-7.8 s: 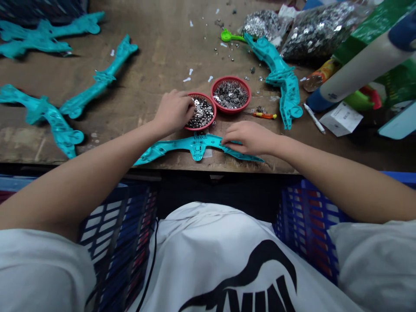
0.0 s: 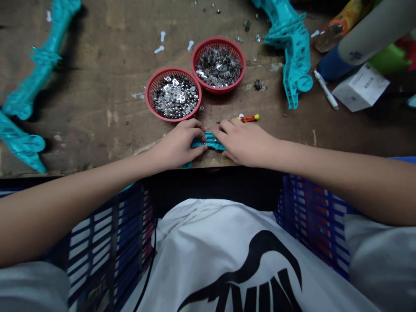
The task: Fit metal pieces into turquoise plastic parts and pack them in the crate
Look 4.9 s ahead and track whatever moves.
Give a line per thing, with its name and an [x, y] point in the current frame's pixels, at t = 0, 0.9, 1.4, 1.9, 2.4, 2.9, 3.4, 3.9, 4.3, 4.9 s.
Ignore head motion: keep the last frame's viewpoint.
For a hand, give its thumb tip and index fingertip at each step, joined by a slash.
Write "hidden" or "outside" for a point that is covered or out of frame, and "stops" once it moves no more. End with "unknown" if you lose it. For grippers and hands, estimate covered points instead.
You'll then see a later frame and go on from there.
turquoise plastic bow-shaped part: [194, 144] [199, 144] [210, 145] [203, 143] outside [290, 15] [285, 22] [286, 4] [285, 16] [285, 16]
turquoise plastic bow-shaped part: [46, 58] [46, 58] [46, 58] [46, 58] [57, 68] [66, 75] [23, 15] outside [221, 41] [215, 154]
left hand: [205, 146]/[205, 145] [205, 145]/[204, 149] [213, 141]/[213, 142] [203, 121]/[210, 125] unknown
right hand: [224, 149]/[216, 135] [225, 148]/[217, 136] [228, 147]/[209, 132] [227, 140]/[223, 130] [301, 19]/outside [297, 50]/[316, 34] [278, 68]/[308, 39] [272, 58]/[311, 7] [215, 109]/[210, 101] [229, 133]/[228, 132]

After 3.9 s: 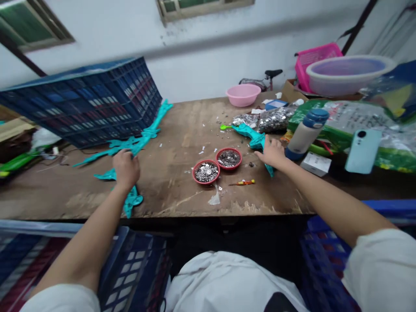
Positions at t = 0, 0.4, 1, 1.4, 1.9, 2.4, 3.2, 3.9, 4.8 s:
turquoise plastic bow-shaped part: [150, 133] [228, 155] [230, 210] [230, 203] [232, 210] [226, 201] [216, 197] stops
left hand: [139, 156]/[135, 158] [242, 227]/[238, 204] [217, 218]/[231, 209] [215, 206]/[228, 201] [221, 214]/[231, 210] [214, 204]/[225, 201] [206, 177]/[207, 178] [204, 174]/[205, 173] [204, 172]/[202, 172]
right hand: [254, 155]/[266, 138] [225, 175]/[224, 174] [236, 191]/[237, 192] [231, 159]/[231, 160] [233, 159]/[232, 159] [232, 176]/[234, 175] [237, 195]/[234, 196] [238, 193]/[238, 193] [237, 195]/[237, 199]

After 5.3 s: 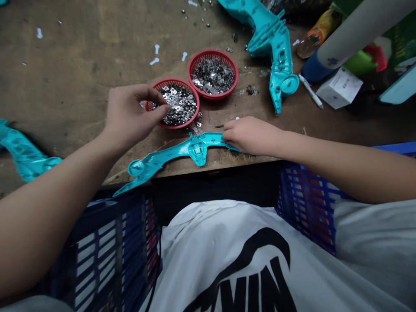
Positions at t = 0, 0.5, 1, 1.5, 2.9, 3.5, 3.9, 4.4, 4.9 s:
turquoise plastic bow-shaped part: [198, 146] [198, 146] [199, 148] [201, 146] [193, 155] [190, 154] [191, 150] stops
small red and yellow screwdriver: [228, 122] [228, 122] [228, 122] [228, 122] [228, 122] [231, 124] [226, 135] [227, 132] [228, 129]
left hand: [168, 106]/[165, 106] [162, 103]/[166, 100] [214, 137]/[199, 127] [208, 148]/[219, 130] [203, 157]/[204, 163] [201, 153]/[210, 148] [198, 149]/[202, 139] [196, 150]/[210, 142] [198, 149]/[207, 144]
right hand: [229, 139]/[228, 143] [228, 140]/[228, 142] [213, 137]/[197, 132] [216, 136]/[214, 138] [213, 150]/[210, 152] [229, 126]/[223, 124] [226, 138]/[220, 135] [223, 144]/[223, 147] [224, 147]/[224, 149]

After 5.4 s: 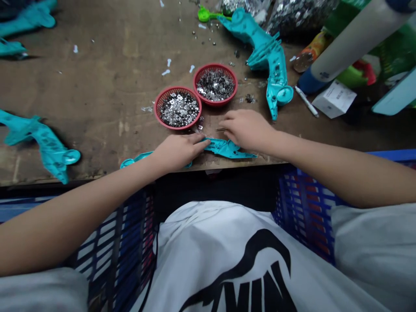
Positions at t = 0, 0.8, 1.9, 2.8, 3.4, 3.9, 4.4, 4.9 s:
turquoise plastic bow-shaped part: [194, 148] [193, 147] [197, 141] [223, 53] [220, 69] stops
turquoise plastic bow-shaped part: [25, 129] [25, 129] [25, 129] [25, 129] [25, 129] outside [109, 175] [138, 147]
small red and yellow screwdriver: [228, 129] [228, 108] [228, 108] [228, 108] [228, 108] [228, 108] [244, 142] [238, 144]
red basket of dark metal springs: [215, 85] [215, 85] [215, 85] [224, 86] [215, 103] stops
left hand: [197, 148]/[210, 144] [200, 148]/[206, 149] [202, 151]/[210, 133] [229, 103]/[222, 71] unknown
right hand: [226, 131]/[222, 130] [224, 141]/[224, 140] [229, 149]/[210, 130] [240, 84]/[244, 75] [237, 100]/[236, 77] [241, 83]/[232, 65] [242, 150]/[243, 143] [229, 148]/[232, 146]

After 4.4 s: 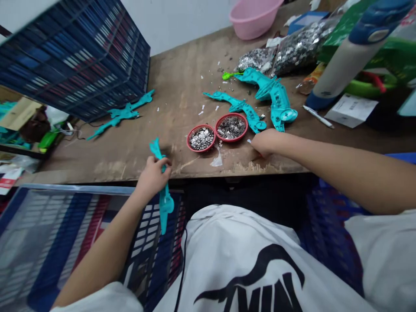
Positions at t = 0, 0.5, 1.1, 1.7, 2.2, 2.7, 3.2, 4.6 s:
turquoise plastic bow-shaped part: [162, 178] [181, 161] [210, 168] [216, 167] [214, 163] stops
small red and yellow screwdriver: [259, 155] [248, 155] [248, 114] [248, 124] [251, 126] [248, 130] [258, 115] [239, 147]
left hand: [170, 163]/[171, 163] [177, 172]/[191, 164] [214, 170]/[217, 163] [210, 193]/[226, 175] [210, 185]/[224, 172] unknown
right hand: [256, 162]/[257, 155] [239, 157]/[242, 155] [235, 119]/[230, 119] [243, 133]/[237, 133] [245, 134]/[241, 134] [244, 134]/[239, 137] [243, 126]/[241, 122] [239, 153]/[239, 156]

